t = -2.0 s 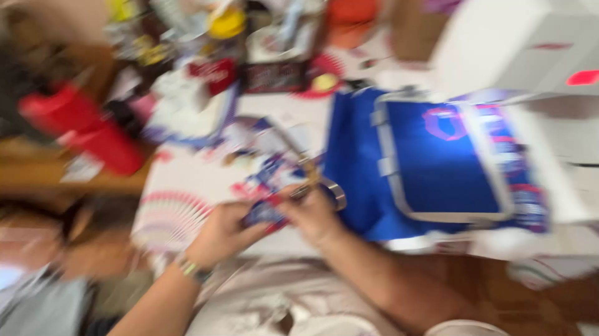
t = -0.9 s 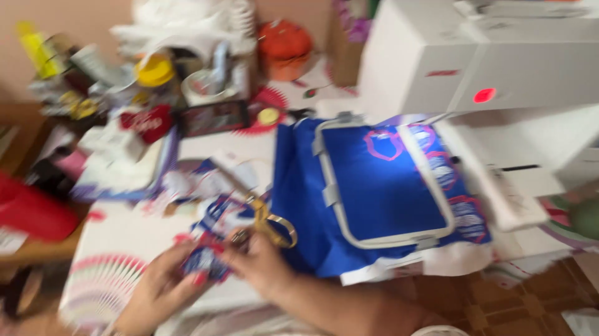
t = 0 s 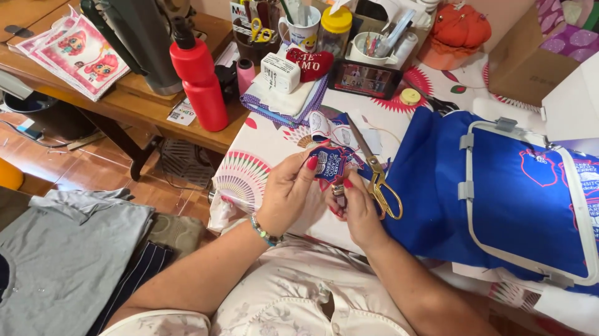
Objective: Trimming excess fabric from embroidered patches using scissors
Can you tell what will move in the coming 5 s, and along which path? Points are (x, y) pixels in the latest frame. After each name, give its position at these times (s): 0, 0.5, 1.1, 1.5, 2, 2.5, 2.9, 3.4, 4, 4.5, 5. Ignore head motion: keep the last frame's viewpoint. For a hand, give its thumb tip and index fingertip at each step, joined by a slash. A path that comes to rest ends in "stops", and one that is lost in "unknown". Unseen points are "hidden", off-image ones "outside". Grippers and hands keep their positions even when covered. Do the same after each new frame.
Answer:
blue embroidered shield patch: (328, 163) (327, 168) (331, 169) (329, 170) (326, 169) (326, 172) (328, 177) (325, 180) (331, 175) (331, 157) (330, 160)
small lighter with metal top: (340, 195) (341, 194) (341, 196) (343, 196) (342, 196) (344, 195) (345, 196) (345, 196) (362, 184) (333, 195) (332, 188)
left hand: (317, 159)/(327, 156) (317, 160)/(326, 158) (318, 157)/(329, 165) (316, 158)/(328, 167) (314, 160)/(324, 162) (317, 161)/(323, 170) (317, 168)/(325, 171) (317, 172)/(326, 173) (329, 181)/(328, 164) (322, 157)/(331, 152) (322, 160)/(332, 155)

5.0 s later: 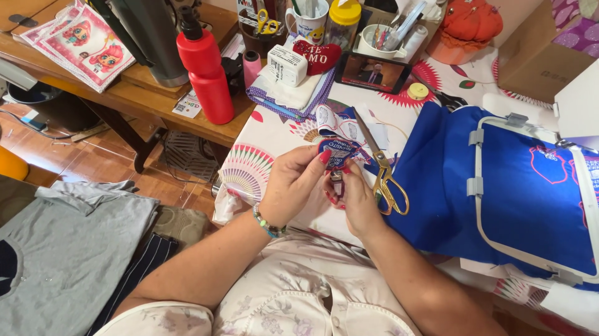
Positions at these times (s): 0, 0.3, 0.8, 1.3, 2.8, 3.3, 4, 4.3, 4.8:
blue embroidered shield patch: (337, 153) (339, 154) (338, 155) (336, 156) (335, 166) (330, 154) (339, 155) (339, 155) (341, 164)
small lighter with metal top: (337, 182) (339, 182) (342, 181) (345, 181) (368, 169) (354, 175) (345, 185) (346, 185) (367, 173)
left hand: (329, 153)/(339, 149) (331, 157)/(342, 152) (329, 157)/(339, 150) (328, 158)/(337, 153) (333, 160)/(342, 167) (320, 150)/(328, 150) (333, 153)/(344, 158) (332, 153)/(343, 159) (334, 164)/(341, 166)
right hand: (343, 170)/(329, 171) (345, 168)/(333, 165) (350, 169)/(341, 164) (353, 168)/(344, 165) (347, 164)/(347, 162) (367, 159)/(345, 167) (350, 174)/(338, 156) (353, 171)/(339, 155) (344, 166)/(350, 174)

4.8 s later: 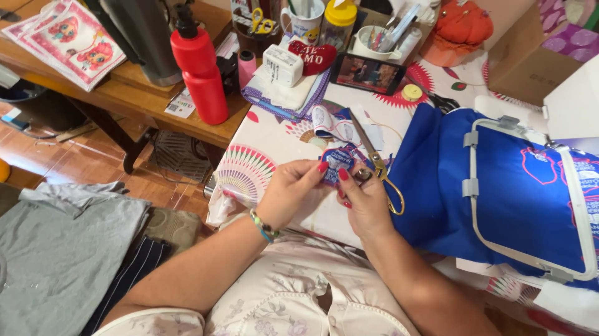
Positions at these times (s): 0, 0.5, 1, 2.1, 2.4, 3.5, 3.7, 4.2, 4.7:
blue embroidered shield patch: (336, 167) (329, 160) (322, 157) (321, 161) (311, 150) (326, 158) (323, 155) (327, 158) (328, 160)
small lighter with metal top: (362, 175) (359, 178) (361, 176) (357, 178) (345, 182) (339, 188) stops
left hand: (329, 167)/(337, 169) (327, 169)/(326, 179) (320, 164)/(321, 176) (317, 166)/(322, 174) (307, 156)/(315, 157) (324, 163)/(328, 166) (321, 159)/(327, 162) (325, 167)/(330, 171) (326, 168)/(332, 172)
right hand: (339, 168)/(345, 176) (339, 172)/(338, 181) (342, 170)/(338, 178) (336, 180)/(336, 180) (358, 168)/(333, 176) (347, 175)/(332, 171) (348, 180)/(336, 167) stops

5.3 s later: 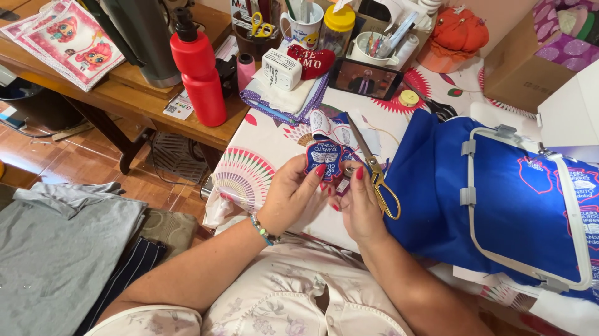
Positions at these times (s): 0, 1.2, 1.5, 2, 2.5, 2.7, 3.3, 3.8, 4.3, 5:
small lighter with metal top: (344, 180) (340, 192) (343, 185) (346, 189) (337, 190) (337, 191) (339, 190) (340, 189) (361, 177) (340, 185)
left hand: (320, 164)/(324, 169) (328, 169)/(334, 173) (328, 166)/(330, 163) (314, 158)/(325, 173) (332, 164)/(341, 183) (329, 163)/(340, 184) (327, 165)/(334, 186) (326, 161)/(335, 182) (319, 161)/(327, 177) (325, 168)/(337, 157)
right hand: (361, 170)/(341, 164) (348, 176)/(336, 168) (356, 169)/(344, 162) (356, 167)/(336, 178) (344, 177)/(330, 166) (345, 176)/(334, 159) (349, 174)/(340, 157) (351, 173)/(341, 162) (343, 173)/(344, 173) (352, 164)/(328, 179)

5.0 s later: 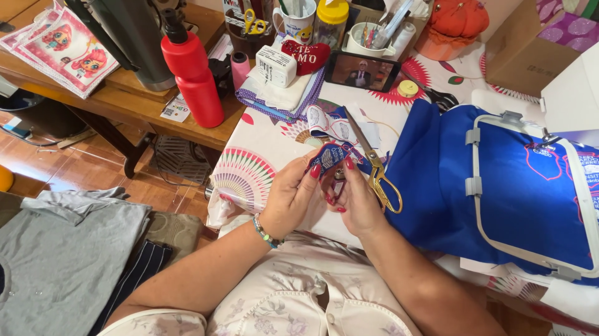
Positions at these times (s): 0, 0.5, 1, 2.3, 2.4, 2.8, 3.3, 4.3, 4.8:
blue embroidered shield patch: (328, 158) (334, 161) (336, 162) (331, 168) (332, 168) (330, 171) hidden hidden (352, 177)
small lighter with metal top: (338, 182) (335, 184) (334, 184) (369, 172) (370, 173) (368, 173) (346, 187) hidden hidden
left hand: (319, 166)/(331, 154) (322, 177)/(335, 154) (323, 178)/(336, 154) (324, 167)/(325, 182) (322, 161)/(325, 179) (321, 165)/(323, 178) (349, 194)/(352, 163) (377, 198)/(377, 186) (365, 190)/(364, 176)
right hand: (349, 160)/(326, 176) (344, 166)/(333, 173) (340, 165)/(333, 165) (344, 168)/(345, 174) (345, 167)/(345, 174) (341, 164)/(344, 174) (328, 189)/(326, 180) (343, 194)/(341, 186) (322, 202)/(320, 194)

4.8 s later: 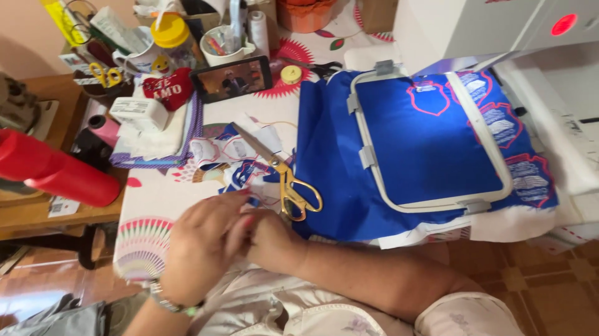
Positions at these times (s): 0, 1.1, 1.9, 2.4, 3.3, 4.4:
blue embroidered shield patch: (251, 202) (215, 231) (220, 225) (180, 223) (184, 224) (180, 239)
small lighter with metal top: hidden (243, 217) (254, 204) (245, 218) stops
left hand: (250, 220)/(246, 204) (216, 227)/(226, 220) (204, 220)/(219, 203) (163, 208)/(193, 200) (169, 214)/(199, 199) (161, 222)/(199, 221)
right hand: (227, 244)/(223, 235) (223, 225)/(230, 222) (235, 215)/(240, 218) (245, 194)/(232, 218) (237, 207)/(220, 201) (239, 201)/(224, 202)

